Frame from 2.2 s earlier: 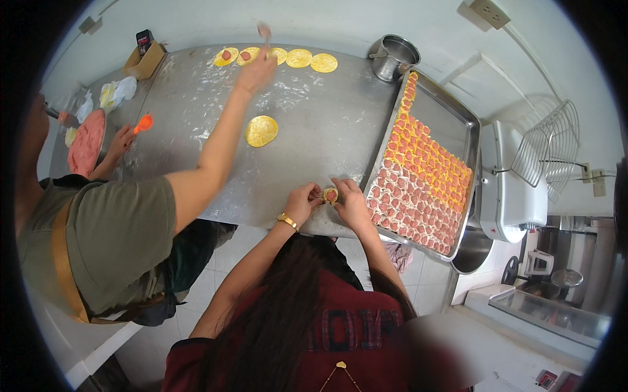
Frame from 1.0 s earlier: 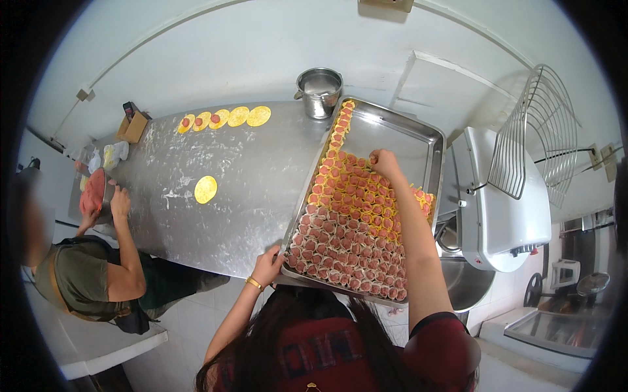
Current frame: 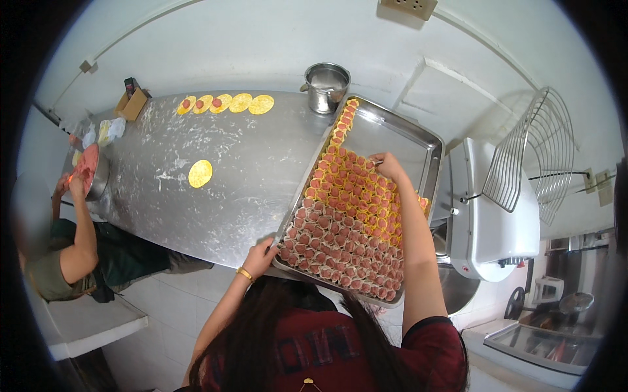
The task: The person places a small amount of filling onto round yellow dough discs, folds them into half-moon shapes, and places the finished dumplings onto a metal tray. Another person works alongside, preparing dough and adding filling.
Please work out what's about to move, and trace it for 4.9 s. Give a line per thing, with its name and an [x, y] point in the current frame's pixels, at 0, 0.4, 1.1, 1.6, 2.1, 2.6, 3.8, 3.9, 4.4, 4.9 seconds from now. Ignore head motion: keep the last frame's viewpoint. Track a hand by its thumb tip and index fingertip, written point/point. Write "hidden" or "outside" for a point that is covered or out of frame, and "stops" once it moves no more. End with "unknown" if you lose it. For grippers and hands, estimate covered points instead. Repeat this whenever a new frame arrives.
yellow dough disc with filling: [186, 105] [186, 105] [186, 105] [186, 105] [186, 105] [194, 108] [248, 215] [246, 214] [240, 214] [235, 206]
left hand: [276, 248]/[275, 241] [274, 253]/[276, 250] [256, 253]/[259, 247] [248, 246]/[251, 242] [188, 149]/[190, 150] [189, 116]/[187, 120] [241, 212]/[245, 207] [239, 212]/[242, 206] [240, 218]/[245, 209] [239, 212]/[240, 208]
right hand: [376, 167]/[368, 159] [377, 168]/[369, 160] [376, 167]/[369, 159] [384, 164]/[377, 151] [311, 180]/[299, 168] [265, 217]/[256, 201] [268, 215]/[268, 214] [269, 216]/[268, 213] [256, 220]/[256, 211] [250, 214]/[253, 207]

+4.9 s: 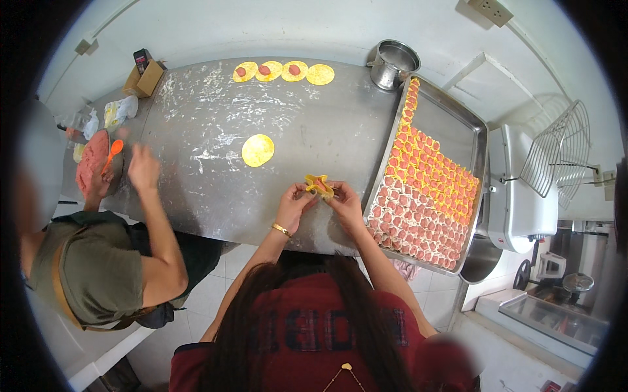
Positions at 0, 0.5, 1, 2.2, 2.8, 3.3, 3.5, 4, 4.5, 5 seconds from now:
yellow dough disc with filling: [318, 187] [322, 192] [326, 202] [328, 199] [326, 195] [329, 195] [326, 196] [327, 194] [323, 196] [340, 203]
left hand: [310, 191]/[309, 187] [314, 199]/[311, 190] [321, 208]/[318, 195] [326, 204]/[323, 197] [325, 201]/[323, 192] [323, 201]/[320, 190] [323, 201]/[321, 191] [321, 200]/[320, 188] [302, 189]/[300, 181] [244, 96]/[238, 98]
right hand: [326, 193]/[327, 185] [331, 198]/[329, 185] [338, 203]/[332, 192] [340, 203]/[333, 188] [337, 199]/[331, 186] [337, 202]/[332, 187] [332, 201]/[328, 188] [331, 202]/[329, 188] [334, 206]/[325, 191] [346, 213]/[340, 197]

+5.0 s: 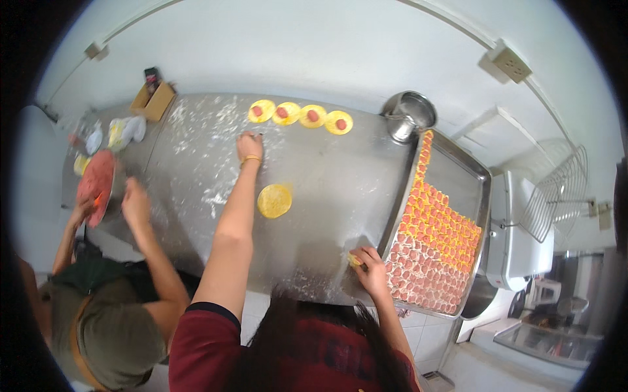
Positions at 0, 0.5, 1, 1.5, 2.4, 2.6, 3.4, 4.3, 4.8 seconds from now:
yellow dough disc with filling: [355, 260] [445, 249] [448, 197] [447, 200] [445, 197] [446, 200] [451, 206] stops
yellow dough disc with filling: [261, 111] [253, 122] [300, 209] [365, 263] [357, 276] [357, 275] [339, 254] [347, 258] [344, 266]
left hand: [257, 135]/[251, 136] [238, 116]/[243, 119] [267, 204]/[276, 196] [320, 256]/[327, 247] [321, 266]/[328, 255] [322, 263]/[330, 252] [319, 248]/[323, 239] [332, 259]/[329, 249] [339, 262]/[334, 252]
right hand: [358, 266]/[354, 251] [439, 254]/[447, 243] [445, 198]/[444, 189] [444, 202]/[439, 191] [447, 196]/[438, 190] [451, 199]/[443, 191] [345, 244]/[342, 236] [349, 253]/[347, 239] [347, 257]/[343, 247]

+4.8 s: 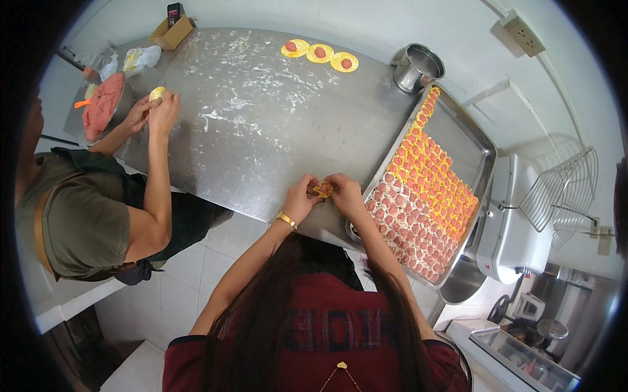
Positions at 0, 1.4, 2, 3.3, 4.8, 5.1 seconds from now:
yellow dough disc with filling: [322, 189] [332, 192] [331, 191] [329, 193] [449, 165] [449, 167]
yellow dough disc with filling: [294, 48] [294, 48] [294, 48] [294, 48] [303, 155] [305, 159]
left hand: [321, 195]/[318, 184] [330, 197]/[324, 190] [328, 198]/[327, 189] [314, 186]/[315, 177] [276, 161]/[274, 161] [278, 168]/[276, 166]
right hand: [331, 191]/[328, 179] [341, 194]/[335, 187] [340, 194]/[334, 184] [333, 198]/[331, 187] [449, 171]/[446, 159] [449, 171]/[445, 160]

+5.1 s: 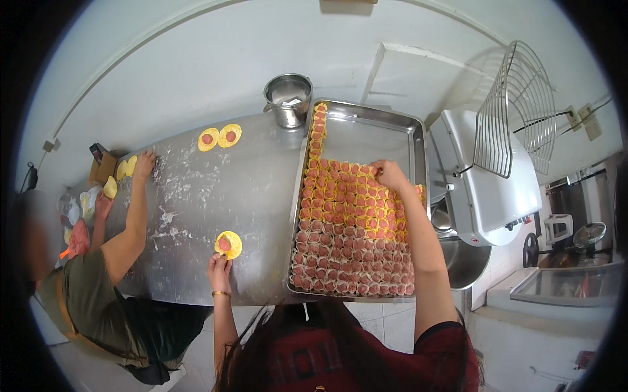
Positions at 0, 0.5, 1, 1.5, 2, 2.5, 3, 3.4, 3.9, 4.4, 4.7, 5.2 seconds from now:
yellow dough disc with filling: [228, 245] [227, 247] [227, 247] [226, 248] [225, 248] [229, 242] [238, 262] [237, 265] [227, 263] [234, 266] [237, 270] [244, 271]
left hand: [222, 256]/[220, 254] [216, 254]/[217, 251] [216, 252]/[217, 250] [216, 251]/[217, 250] [216, 250]/[217, 249] [226, 237]/[229, 231] [241, 256]/[241, 245] [246, 262]/[246, 249] [242, 258]/[240, 255] [250, 266]/[247, 259] [255, 267]/[250, 264] [266, 267]/[259, 259]
right hand: [379, 174]/[370, 166] [382, 173]/[371, 166] [383, 173]/[372, 164] [382, 171]/[368, 162] [383, 173]/[375, 170] [310, 194]/[306, 184] [262, 244]/[261, 239] [261, 255]/[257, 247] [259, 256]/[257, 246] [265, 259]/[259, 249] [266, 259]/[257, 250] [272, 258]/[264, 254]

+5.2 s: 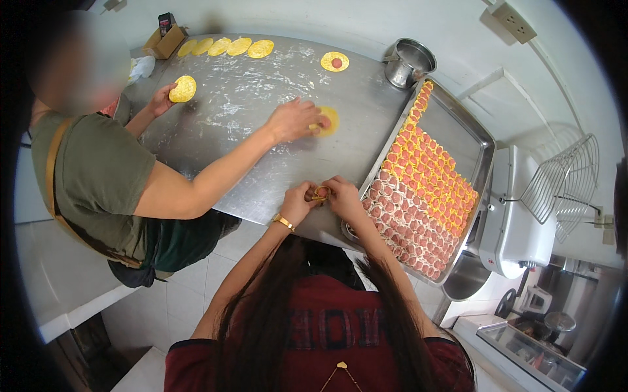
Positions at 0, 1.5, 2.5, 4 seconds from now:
yellow dough disc with filling: [320, 193] [324, 195] [321, 194] [450, 165]
left hand: [319, 200]/[315, 189] [318, 198]/[314, 191] [315, 198]/[314, 190] [299, 175]/[294, 174]
right hand: [330, 193]/[325, 186] [332, 196]/[326, 186] [328, 196]/[322, 185] [450, 170]/[448, 159]

